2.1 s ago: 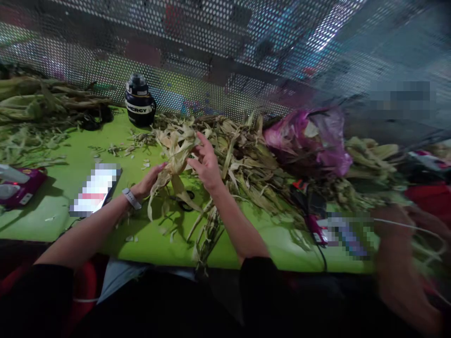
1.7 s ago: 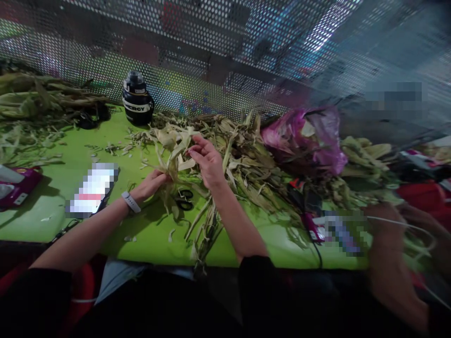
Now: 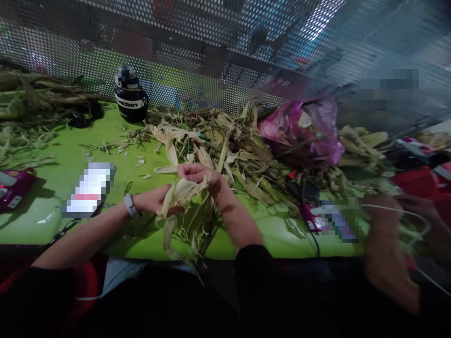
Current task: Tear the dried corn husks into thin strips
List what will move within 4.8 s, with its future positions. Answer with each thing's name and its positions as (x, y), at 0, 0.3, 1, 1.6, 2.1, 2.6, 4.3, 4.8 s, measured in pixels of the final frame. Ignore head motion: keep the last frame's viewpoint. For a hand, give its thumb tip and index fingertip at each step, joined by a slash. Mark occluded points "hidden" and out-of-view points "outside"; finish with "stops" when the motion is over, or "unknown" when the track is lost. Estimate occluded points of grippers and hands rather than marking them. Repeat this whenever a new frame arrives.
pale corn husk leaf: (185, 192) (181, 141) (194, 145) (196, 147) (195, 163) (185, 196) (200, 201) (187, 214)
bunch of dried corn husks: (176, 214) (171, 170) (166, 179) (165, 175) (157, 169) (161, 177) (160, 193) (164, 176)
right hand: (183, 174)/(184, 177) (194, 139)/(193, 151) (180, 150)/(175, 156) (172, 161)/(181, 174) (163, 169)/(156, 171) (166, 177)/(168, 179) (164, 174)/(170, 178) (164, 178)/(174, 180)

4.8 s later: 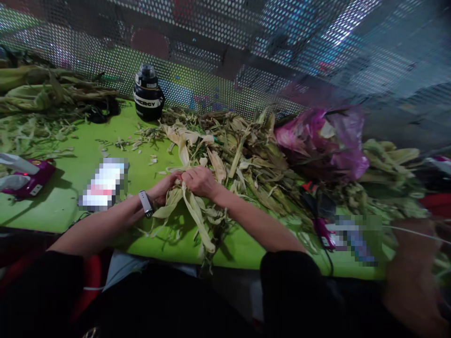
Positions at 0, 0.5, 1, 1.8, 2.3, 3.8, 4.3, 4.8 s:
pale corn husk leaf: (197, 216) (197, 267) (214, 180) (191, 171) (179, 167) (181, 179) (177, 178) (180, 174)
bunch of dried corn husks: (179, 176) (183, 161) (187, 148) (180, 147) hidden hidden hidden hidden
right hand: (177, 178)/(185, 181) (153, 209)/(170, 208) (177, 189)/(187, 199) (170, 201)/(171, 200) (188, 176)/(189, 168) (182, 185)/(198, 150) (182, 185)/(186, 157) (187, 179)/(186, 165)

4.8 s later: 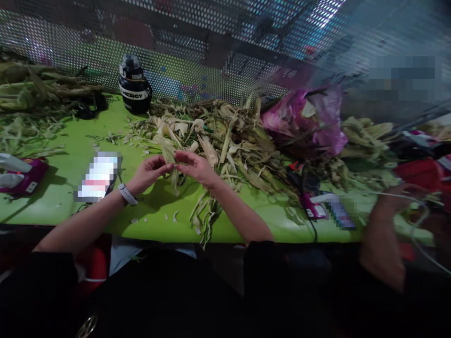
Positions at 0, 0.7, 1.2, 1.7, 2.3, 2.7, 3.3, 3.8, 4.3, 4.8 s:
pale corn husk leaf: (171, 161) (179, 174) (178, 182) (171, 186) (177, 181) (178, 175) (176, 172) (172, 171) (176, 167) (174, 170)
left hand: (174, 168)/(171, 169) (176, 170)/(168, 170) (174, 168)/(169, 163) (165, 156)/(162, 162) (176, 168)/(168, 159) (175, 166)/(168, 164) (177, 170)/(175, 170) (171, 161)/(167, 163) (169, 160)/(161, 162) (167, 164)/(160, 164)
right hand: (178, 164)/(177, 153) (183, 156)/(187, 158) (171, 168)/(177, 172) (164, 176)/(172, 181) (172, 165)/(174, 169) (183, 156)/(186, 161) (182, 154)/(184, 159) (177, 159)/(184, 167) (181, 157)/(185, 161) (180, 160)/(184, 162)

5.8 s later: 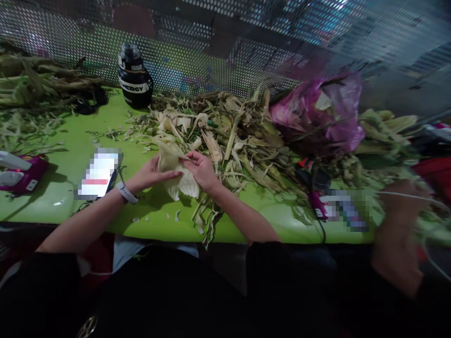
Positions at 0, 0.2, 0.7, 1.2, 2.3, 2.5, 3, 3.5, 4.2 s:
pale corn husk leaf: (175, 172) (175, 169) (174, 174) (172, 178) (172, 185) (173, 185) (158, 151) (164, 163) (173, 181)
torn corn husk piece: hidden hidden hidden hidden hidden hidden (208, 153) (195, 189) hidden
left hand: (178, 172)/(178, 162) (174, 166)/(173, 167) (174, 170)/(173, 169) (170, 176)/(165, 173) (163, 181)/(167, 183) (161, 179)/(168, 180) (145, 155)/(149, 150) unknown
right hand: (180, 160)/(182, 162) (181, 158)/(183, 160) (175, 174)/(174, 168) (171, 178)/(175, 175) (181, 182)/(175, 182) (180, 180)/(174, 177) (214, 146)/(211, 143) (186, 183)/(185, 181) (173, 170)/(180, 173)

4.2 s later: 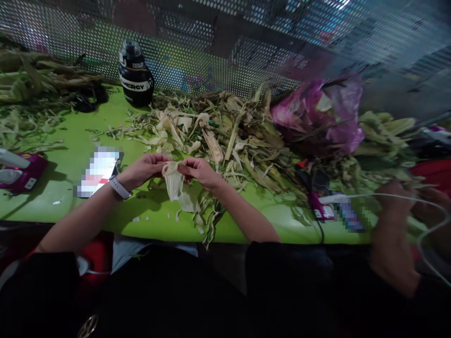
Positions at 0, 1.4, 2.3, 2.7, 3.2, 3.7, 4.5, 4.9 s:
pale corn husk leaf: (174, 181) (172, 185) (174, 178) (134, 133) (176, 182) (162, 154) (189, 153) (174, 168)
left hand: (175, 168)/(173, 166) (175, 178)/(169, 180) (169, 170)/(169, 172) (126, 129)/(126, 130) (176, 172)/(170, 174) (167, 158)/(165, 161) (179, 168)/(179, 166) (174, 163)/(167, 164)
right hand: (175, 169)/(181, 173) (172, 178)/(177, 179) (178, 169)/(178, 170) (240, 135)/(240, 138) (176, 177)/(176, 163) (180, 169)/(182, 161) (190, 154)/(195, 153) (177, 167)/(182, 163)

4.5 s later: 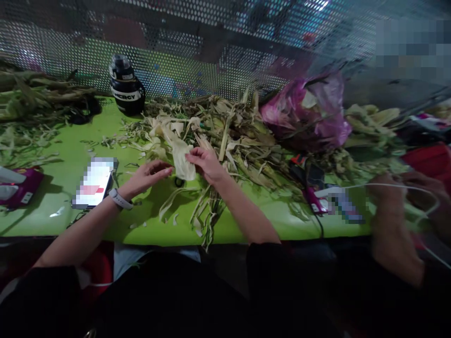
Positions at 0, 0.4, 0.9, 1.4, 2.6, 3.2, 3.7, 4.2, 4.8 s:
pale corn husk leaf: (182, 158) (169, 174) (171, 178) (171, 180) (171, 187) (174, 180) (160, 166) (175, 182) (180, 174)
left hand: (173, 173)/(174, 171) (168, 169)/(161, 170) (173, 175)/(167, 181) (172, 180)/(170, 182) (168, 184)/(164, 186) (173, 184)/(164, 189) (159, 164)/(160, 168) (176, 187)/(173, 188) (175, 179)/(177, 181)
right hand: (183, 159)/(189, 157) (171, 172)/(176, 168) (168, 174)/(172, 177) (170, 182)/(170, 181) (171, 183)/(175, 184) (183, 170)/(180, 170) (203, 146)/(204, 148) (168, 180)/(170, 161) (175, 165)/(183, 163)

